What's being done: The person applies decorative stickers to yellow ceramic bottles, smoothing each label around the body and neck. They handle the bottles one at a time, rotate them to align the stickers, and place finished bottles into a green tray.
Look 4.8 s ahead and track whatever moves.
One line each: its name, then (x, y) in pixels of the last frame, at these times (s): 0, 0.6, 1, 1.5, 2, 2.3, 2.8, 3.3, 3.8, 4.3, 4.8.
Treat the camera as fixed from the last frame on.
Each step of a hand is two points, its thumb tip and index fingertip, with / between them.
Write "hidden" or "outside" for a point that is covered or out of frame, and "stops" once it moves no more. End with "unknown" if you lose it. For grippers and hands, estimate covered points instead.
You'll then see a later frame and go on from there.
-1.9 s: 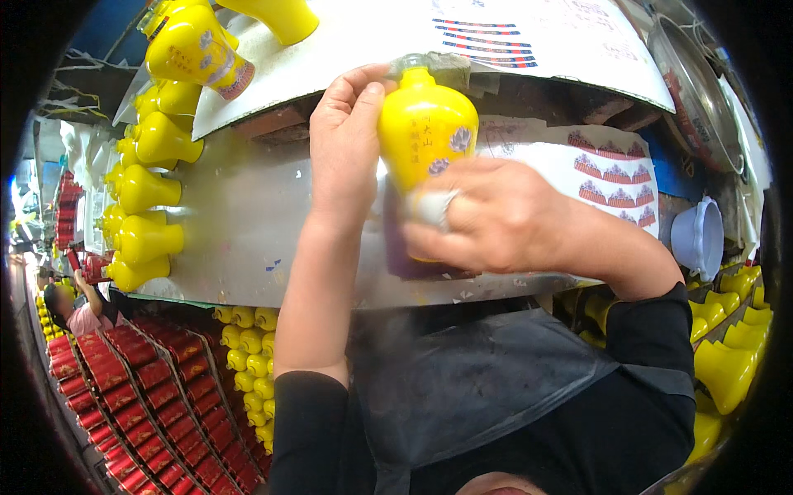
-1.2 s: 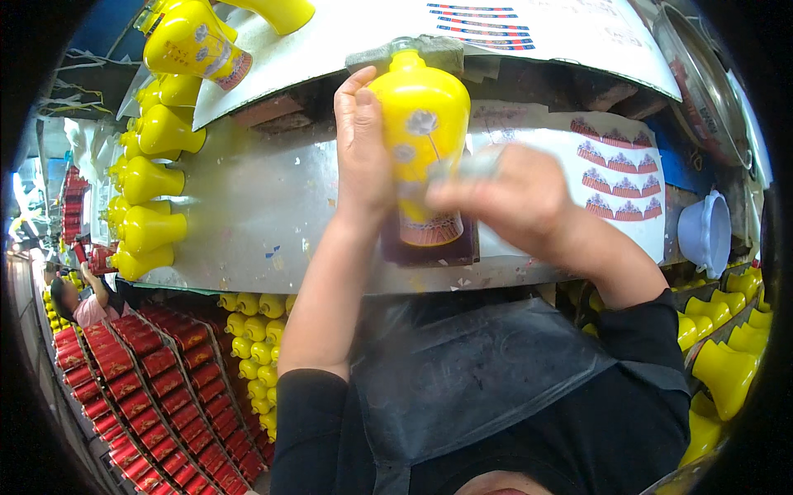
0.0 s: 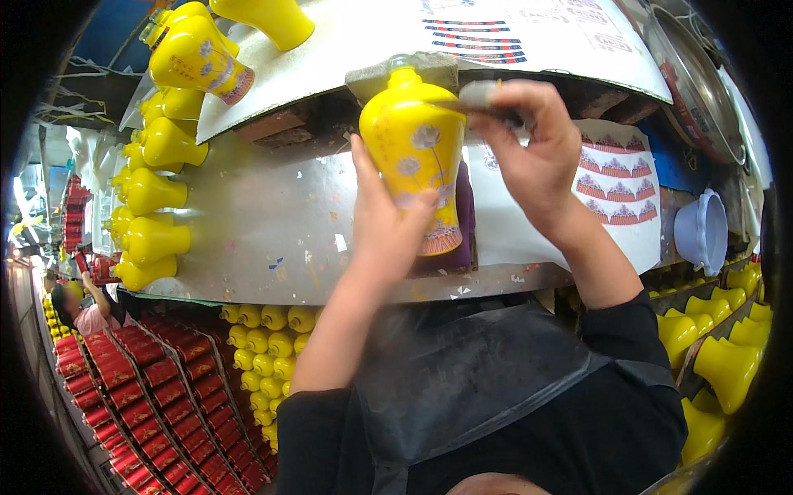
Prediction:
flat brown scraper: (468, 108) (475, 148) (436, 196) (424, 196) (414, 177) (443, 70) (453, 85) (462, 100) (471, 114) (475, 121) (487, 96)
left hand: (432, 196)/(353, 140) (436, 235)/(386, 167) (437, 239)/(381, 182) (447, 227)/(380, 168) (444, 232)/(364, 164) (435, 139)/(369, 85) (368, 109)/(380, 91) (363, 96)/(388, 87) (441, 189)/(356, 136) (435, 195)/(388, 140) (444, 230)/(423, 169)
right hand: (474, 121)/(487, 97) (476, 163)/(494, 150) (463, 213)/(454, 204) (455, 238)/(428, 225) (444, 180)/(417, 166) (453, 74)/(449, 52) (444, 140)/(415, 132) (437, 231)/(419, 225) (472, 122)/(484, 94) (478, 129)/(497, 105) (502, 91)/(506, 75)

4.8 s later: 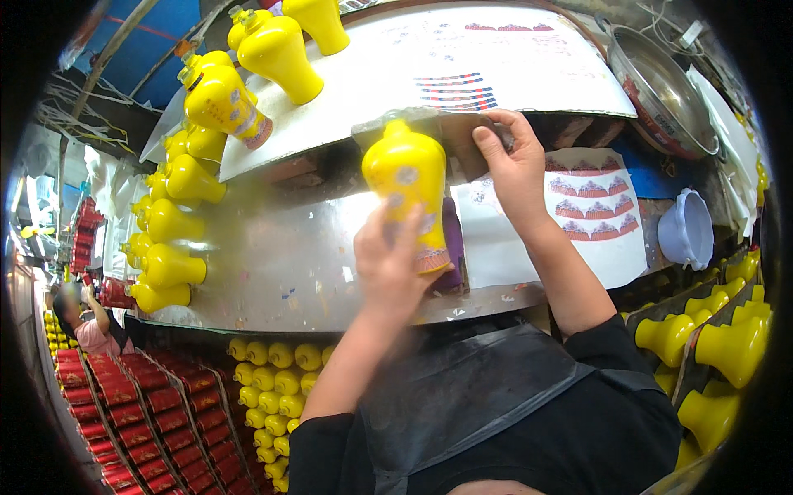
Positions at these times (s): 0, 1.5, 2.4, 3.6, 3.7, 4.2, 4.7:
yellow ceramic bottle with flower decals: (409, 188) (409, 183) (409, 185) (433, 202) stops
flat brown scraper: (466, 140) (441, 226) (502, 160) (504, 178) (503, 179) (501, 170) (511, 161)
dark red-and-blue sticker strip: (466, 108) (466, 108) (466, 108) (466, 108) (466, 108) (477, 113) (493, 104)
dark red-and-blue sticker strip: (463, 101) (463, 101) (463, 101) (463, 101) (463, 101) (463, 101) (489, 100)
left hand: (438, 259)/(415, 203) (427, 245)/(358, 186) (418, 205)/(359, 167) (459, 145)/(447, 127) (458, 145)/(448, 125) (455, 116)/(453, 105) (470, 115)/(466, 108)
right hand: (477, 133)/(480, 120) (455, 230)/(450, 214) (491, 112)/(489, 135) (501, 128)/(491, 105) (497, 128)/(486, 108) (493, 116)/(494, 114) (510, 115)/(509, 99)

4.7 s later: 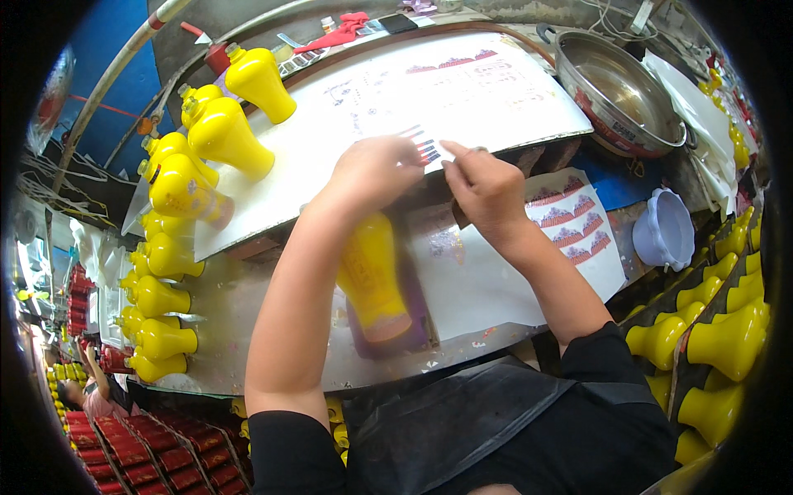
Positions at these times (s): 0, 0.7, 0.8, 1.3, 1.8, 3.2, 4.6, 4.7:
flat brown scraper: (460, 214) (545, 256) (571, 254) (625, 258) (656, 238) (498, 333) (461, 304) (460, 308)
dark red-and-blue sticker strip: (431, 161) (488, 202) (517, 201) (601, 212) (665, 212) (443, 278) (419, 233) (417, 236)
dark red-and-blue sticker strip: (429, 156) (462, 222) (491, 220) (477, 255) (468, 277) (455, 295) stops
left hand: (413, 173)/(410, 165) (430, 249)/(437, 203) (437, 257)/(442, 212) (477, 292)/(486, 268) (478, 331)/(489, 292) (423, 312)/(425, 308) (343, 255)/(357, 231) (352, 264)/(365, 241)
right hand: (453, 166)/(450, 150) (511, 175)/(501, 184) (542, 176)/(531, 185) (617, 198)/(608, 195) (681, 205)/(682, 208) (442, 274)/(436, 270) (407, 249)/(401, 244) (404, 257)/(397, 251)

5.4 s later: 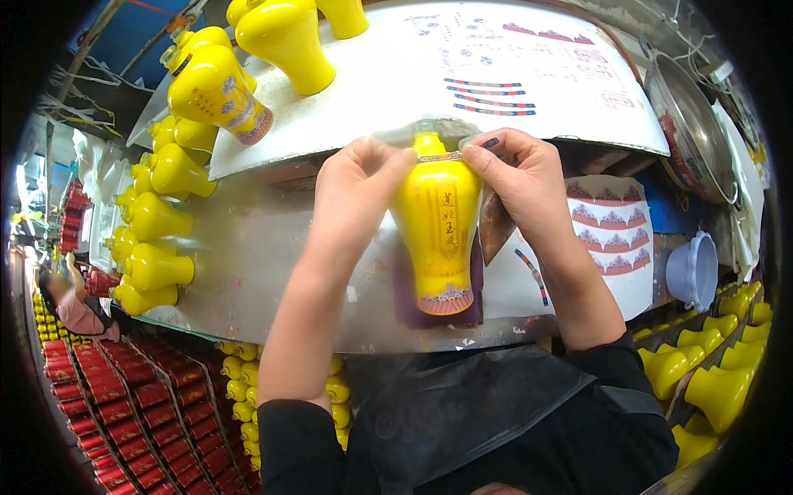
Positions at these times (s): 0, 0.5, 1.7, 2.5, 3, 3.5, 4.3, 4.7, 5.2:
yellow ceramic bottle with flower decals: (437, 217) (440, 230) (441, 242) (444, 244) (444, 250) (441, 250) (440, 253) (437, 257) (441, 261)
flat brown scraper: (494, 226) (508, 246) (516, 261) (523, 253) (530, 258) (524, 249) (530, 254) (527, 254) (530, 267)
dark red-and-blue sticker strip: (440, 157) (440, 170) (442, 186) (441, 197) (442, 205) (436, 203) (436, 207) (428, 210) (439, 222)
left hand: (407, 151)/(400, 167) (407, 163)/(398, 171) (411, 186)/(404, 189) (411, 196)/(403, 198) (413, 205)/(405, 208) (410, 201)/(402, 201) (413, 208)/(407, 207) (396, 213)/(395, 204) (407, 201)/(411, 196)
right hand: (467, 150)/(465, 150) (472, 162)/(467, 161) (469, 178)/(469, 179) (463, 183)/(460, 179) (475, 186)/(466, 164) (458, 189)/(444, 174) (448, 206)/(443, 178) (449, 210)/(444, 181) (459, 224)/(446, 187)

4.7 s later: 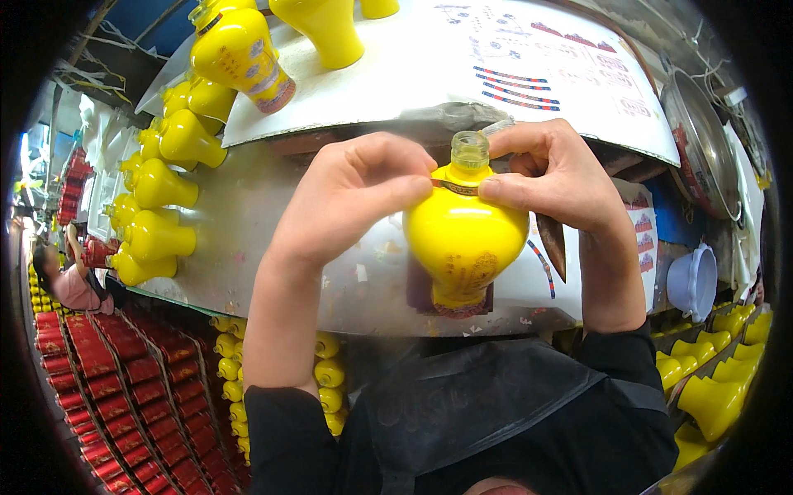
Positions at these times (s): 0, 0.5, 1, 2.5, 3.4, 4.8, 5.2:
yellow ceramic bottle with flower decals: (465, 235) (469, 239) (469, 241) (469, 245) (468, 267) (462, 274) (460, 269)
flat brown scraper: (551, 240) (555, 252) (554, 256) (550, 260) (547, 313) (550, 321) (536, 301)
dark red-and-blue sticker strip: (458, 188) (469, 201) (467, 205) (465, 207) (483, 235) (476, 238) (471, 230)
left hand: (427, 188)/(426, 179) (439, 176)/(441, 173) (442, 182)/(442, 175) (434, 212)/(451, 184) (466, 224)/(456, 195) (448, 242)/(439, 191) (449, 248)/(439, 194)
right hand: (482, 189)/(473, 163) (491, 203)/(476, 168) (491, 207)/(475, 171) (485, 215)/(468, 162) (493, 246)/(481, 206) (493, 252)/(498, 237) (489, 221)/(492, 212)

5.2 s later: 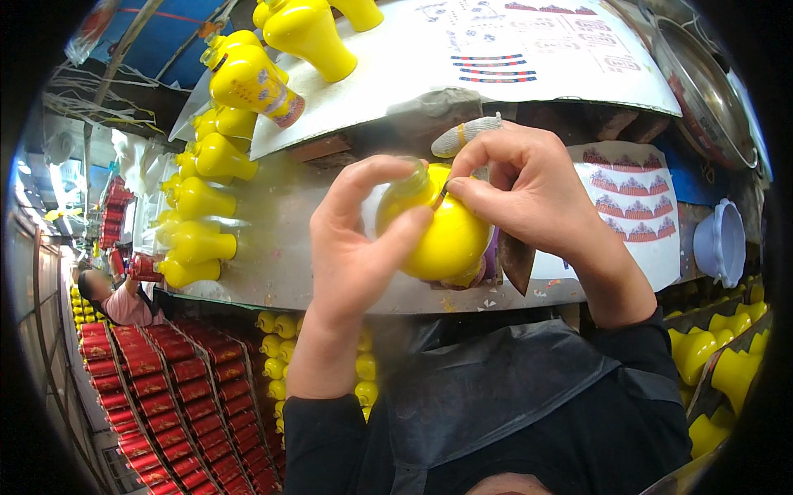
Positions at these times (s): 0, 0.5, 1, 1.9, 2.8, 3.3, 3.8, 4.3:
yellow ceramic bottle with flower decals: (436, 230) (439, 235) (441, 232) (428, 218) (431, 216) stops
flat brown scraper: (517, 257) (523, 258) (533, 269) (502, 222) (505, 222) (510, 218) (509, 220) (510, 224)
dark red-and-blue sticker strip: (441, 196) (443, 197) (440, 211) (410, 187) (416, 185) (415, 183) stops
left hand: (423, 212)/(406, 168) (424, 209)/(407, 190) (424, 214)/(405, 194) (395, 189)/(390, 139) (404, 193)/(392, 140) (404, 192)/(392, 143) (408, 185)/(393, 150) (415, 187)/(391, 156)
right hand: (456, 185)/(462, 178) (455, 193)/(454, 188) (454, 219)/(448, 170) (427, 165)/(423, 152) (427, 165)/(424, 154) (432, 166)/(424, 158) stops

